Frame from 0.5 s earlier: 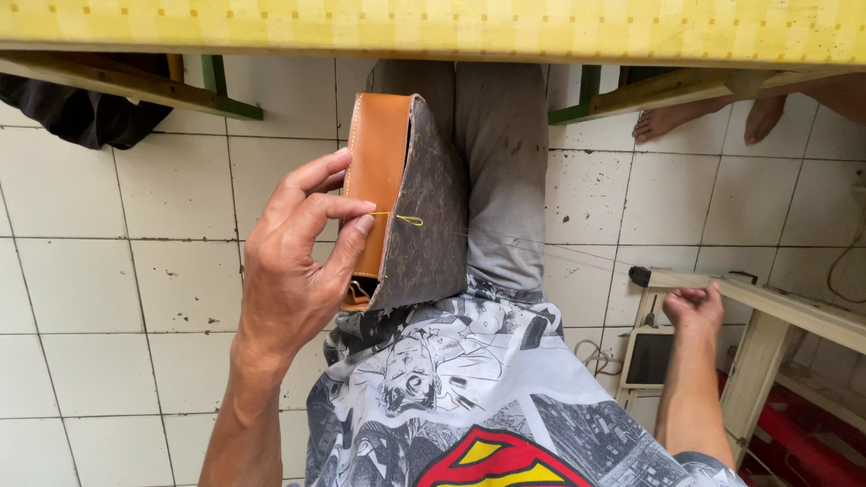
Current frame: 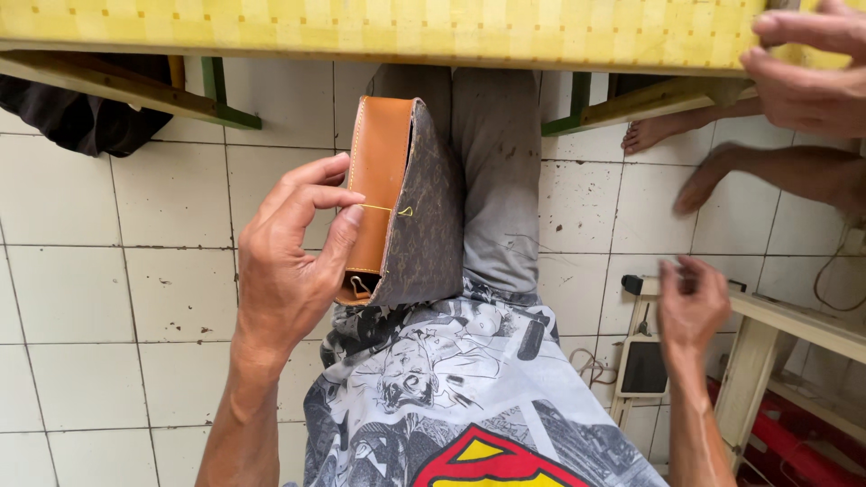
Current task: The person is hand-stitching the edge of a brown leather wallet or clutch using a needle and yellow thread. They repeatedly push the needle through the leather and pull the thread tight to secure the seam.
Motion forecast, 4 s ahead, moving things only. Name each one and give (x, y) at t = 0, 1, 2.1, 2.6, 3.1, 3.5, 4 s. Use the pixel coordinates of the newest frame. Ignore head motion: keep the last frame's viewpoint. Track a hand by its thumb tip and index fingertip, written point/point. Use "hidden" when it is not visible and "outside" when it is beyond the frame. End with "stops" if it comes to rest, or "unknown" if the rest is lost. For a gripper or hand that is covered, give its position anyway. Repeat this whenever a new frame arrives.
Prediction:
brown leather clutch: (405, 203) (402, 197) (393, 194) (387, 195) (389, 198) (392, 207) (386, 195)
needle with yellow thread: (387, 210) (378, 204) (360, 189) (370, 197) hidden hidden hidden
wooden-handled awl: hidden outside outside outside (632, 86) (460, 204) (400, 208)
left hand: (358, 210)/(359, 206) (372, 208)/(370, 191) (329, 189)/(322, 169) (371, 235)/(366, 195) (359, 227)/(363, 194) (341, 222)/(351, 197) (341, 221)/(354, 195)
right hand: (664, 265)/(680, 264) (436, 175)/(444, 173) (460, 142)/(454, 138) outside (762, 77)/(762, 63) (458, 223)/(445, 193) (398, 229)/(380, 205)

